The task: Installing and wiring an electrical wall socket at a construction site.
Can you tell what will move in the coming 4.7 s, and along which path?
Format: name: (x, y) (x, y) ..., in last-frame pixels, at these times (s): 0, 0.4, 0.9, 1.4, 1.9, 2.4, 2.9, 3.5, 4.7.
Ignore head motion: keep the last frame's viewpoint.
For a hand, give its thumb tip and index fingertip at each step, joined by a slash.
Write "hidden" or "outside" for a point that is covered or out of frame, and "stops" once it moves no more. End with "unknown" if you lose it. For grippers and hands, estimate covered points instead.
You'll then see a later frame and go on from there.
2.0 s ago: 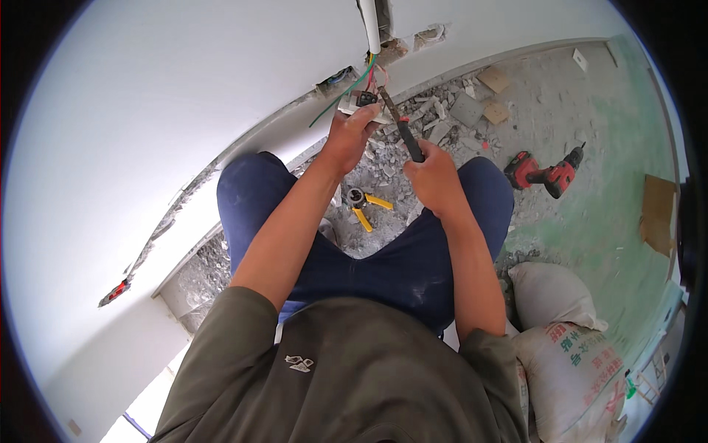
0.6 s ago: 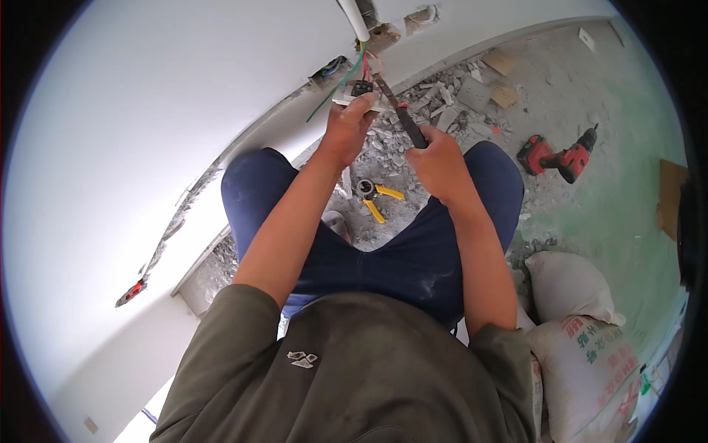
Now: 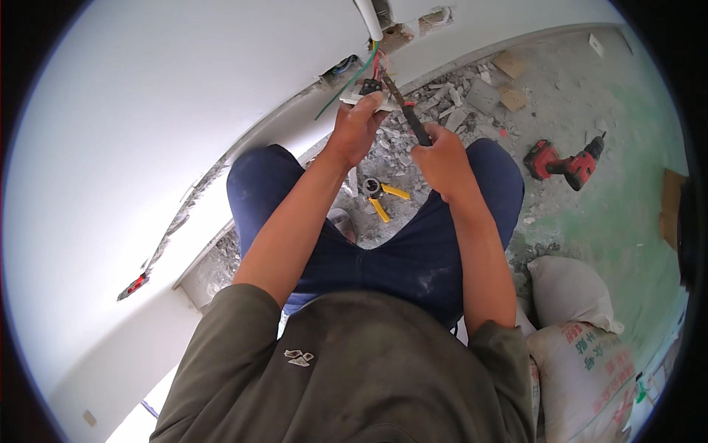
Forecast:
black and red handled pliers: (408, 109) (409, 108) (411, 108) (408, 109) (413, 111) (410, 107) (413, 108) (425, 103) (433, 98)
left hand: (374, 95)/(382, 87) (374, 95)/(381, 87) (376, 95)/(383, 87) (373, 94)/(381, 86) (376, 95)/(378, 84) (375, 96)/(383, 89) (382, 94)/(372, 85) (398, 100)/(358, 85) (371, 86)/(391, 84)
right hand: (414, 151)/(416, 137) (415, 151)/(416, 137) (417, 150)/(417, 137) (418, 151)/(419, 139) (423, 153)/(423, 139) (421, 150)/(419, 136) (425, 150)/(415, 133) (442, 140)/(435, 130) (445, 122)/(450, 119)

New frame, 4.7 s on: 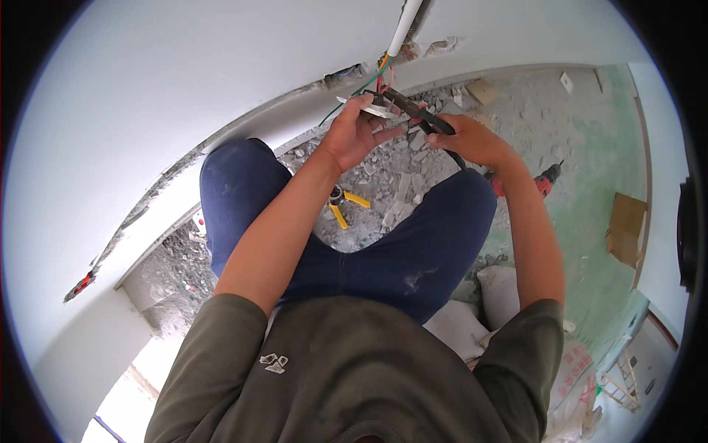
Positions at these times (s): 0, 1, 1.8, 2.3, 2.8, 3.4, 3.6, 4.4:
black and red handled pliers: (420, 115) (420, 112) (412, 112) (394, 125) (387, 128) (407, 122) (397, 124) (378, 123)
left hand: (368, 94)/(385, 95) (366, 98)/(380, 92) (362, 93)/(376, 88) (357, 85)/(372, 86) (359, 86)/(371, 87) (363, 89)/(376, 89) (364, 92)/(372, 90) (353, 84)/(368, 82)
right hand: (428, 139)/(431, 136) (430, 139)/(423, 132) (423, 144)/(423, 146) (391, 158)/(386, 147) (378, 161)/(379, 146) (408, 156)/(396, 143) (392, 161)/(385, 143) (371, 155)/(371, 142)

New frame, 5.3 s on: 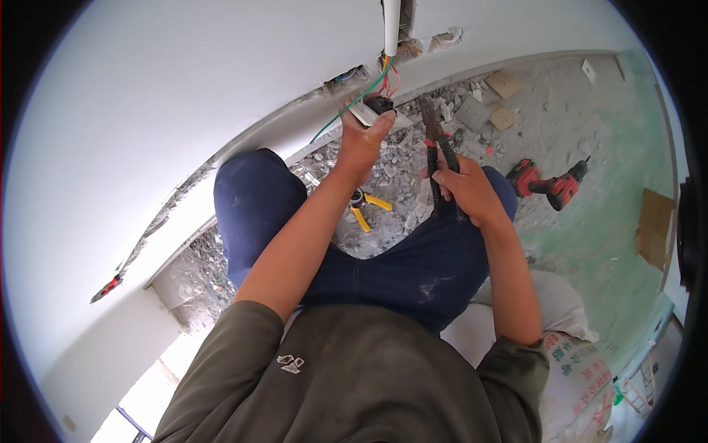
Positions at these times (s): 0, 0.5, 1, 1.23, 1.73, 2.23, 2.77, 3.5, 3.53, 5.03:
white wall socket with black back: (371, 110) (384, 110) (383, 111) (376, 108) (369, 107) (379, 113) (382, 112) (397, 113) (398, 113) (393, 112)
black and red handled pliers: (436, 141) (425, 129) (419, 123) (417, 122) (406, 130) (402, 136) (409, 135) (438, 113) (441, 112) (458, 116)
left hand: (391, 114)/(373, 96) (385, 105)/(379, 97) (389, 106)/(376, 94) (394, 111)/(372, 95) (392, 107)/(371, 95) (367, 103)/(371, 95) (371, 89)/(378, 93) (396, 101)/(401, 90) (399, 106)/(402, 90) (383, 85)/(400, 84)
right hand: (438, 172)/(428, 162) (443, 159)/(443, 139) (445, 153)/(447, 135) (440, 149)/(444, 134) (418, 164)/(424, 141) (404, 168)/(417, 143) (412, 167)/(421, 140) (464, 147)/(453, 115) (467, 147)/(453, 115) (469, 152)/(455, 122)

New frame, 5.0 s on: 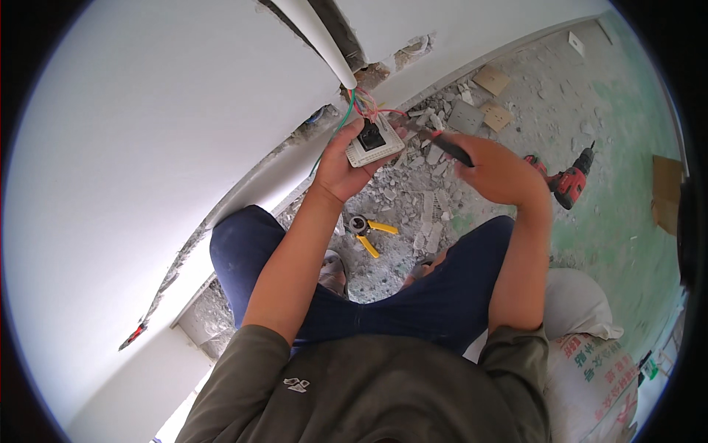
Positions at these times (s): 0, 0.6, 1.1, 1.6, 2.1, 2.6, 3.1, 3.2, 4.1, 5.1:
white wall socket with black back: (373, 141) (364, 144) (372, 141) (362, 139) (367, 140) (366, 142) (359, 146) stops
black and red handled pliers: (437, 137) (486, 188) (473, 201) stops
red and black cordless drill: (561, 183) (561, 183) (560, 184) (553, 249) (412, 253) (413, 245) (415, 243) (414, 247) stops
left hand: (355, 116)/(376, 107) (358, 116)/(372, 113) (360, 114)/(375, 114) (350, 115)/(368, 115) (361, 114)/(375, 114) (358, 114)/(373, 113) (352, 119)/(365, 119) stops
right hand: (460, 170)/(440, 138) (476, 203)/(488, 189) (548, 166)/(554, 164) (603, 193)/(587, 149) (405, 255)/(404, 228) (405, 246)/(400, 225) (397, 243)/(396, 228) (394, 245)/(394, 230) (387, 248)/(388, 234) (384, 253)/(387, 235)

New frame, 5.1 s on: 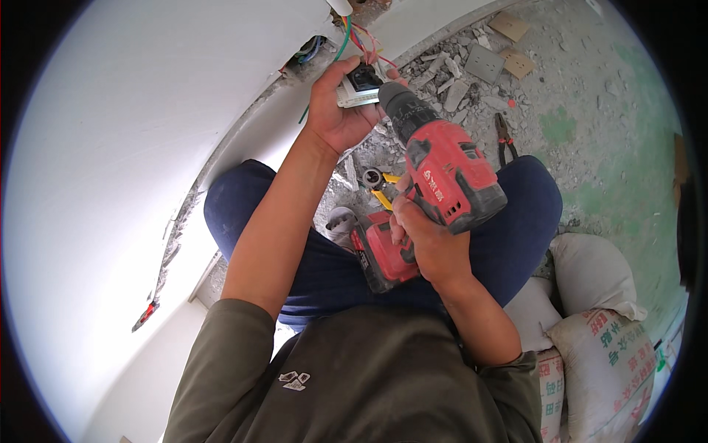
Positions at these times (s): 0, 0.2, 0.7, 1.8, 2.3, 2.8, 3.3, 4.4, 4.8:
red and black cordless drill: (431, 196) (434, 195) (441, 187) stops
right hand: (400, 205)/(402, 184) (404, 204)/(404, 184) (413, 197)/(414, 180) (415, 198)/(416, 180) (415, 198)/(416, 181) (413, 199)/(412, 178) (427, 180)/(432, 171) (411, 188)/(417, 165) (411, 192)/(415, 169)

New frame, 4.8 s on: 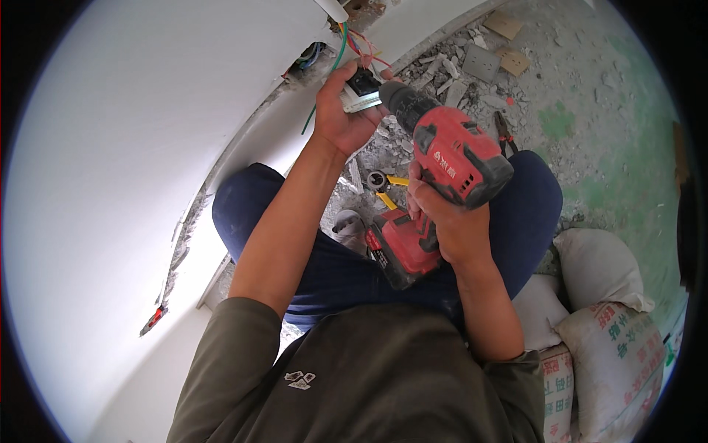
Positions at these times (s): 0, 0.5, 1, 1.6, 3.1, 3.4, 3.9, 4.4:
right hand: (413, 188)/(416, 166) (417, 184)/(418, 162) (419, 185)/(418, 163) (419, 185)/(418, 162) (427, 166)/(429, 151) (419, 178)/(417, 162) (418, 179)/(416, 165) (420, 181)/(420, 171)

